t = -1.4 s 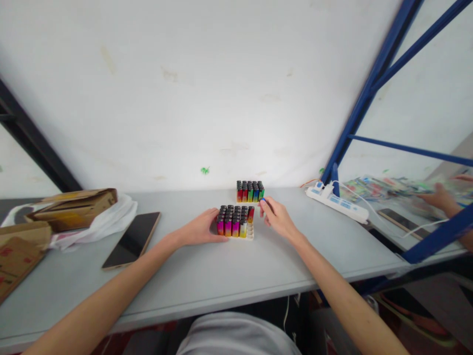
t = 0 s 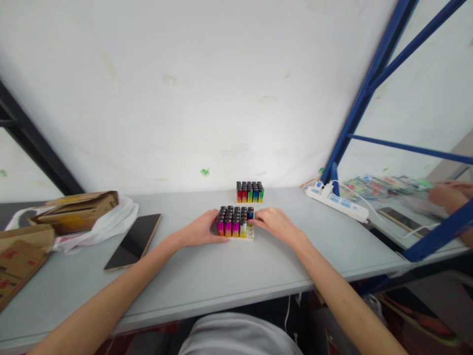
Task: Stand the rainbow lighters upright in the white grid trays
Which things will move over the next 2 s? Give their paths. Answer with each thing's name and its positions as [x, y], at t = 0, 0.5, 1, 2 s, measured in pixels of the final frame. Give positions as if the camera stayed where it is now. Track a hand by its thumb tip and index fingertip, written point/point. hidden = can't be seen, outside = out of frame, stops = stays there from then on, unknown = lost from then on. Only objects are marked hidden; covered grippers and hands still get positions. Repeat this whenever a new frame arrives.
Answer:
right hand: [250, 221]/[257, 225] [271, 217]/[273, 214] unknown

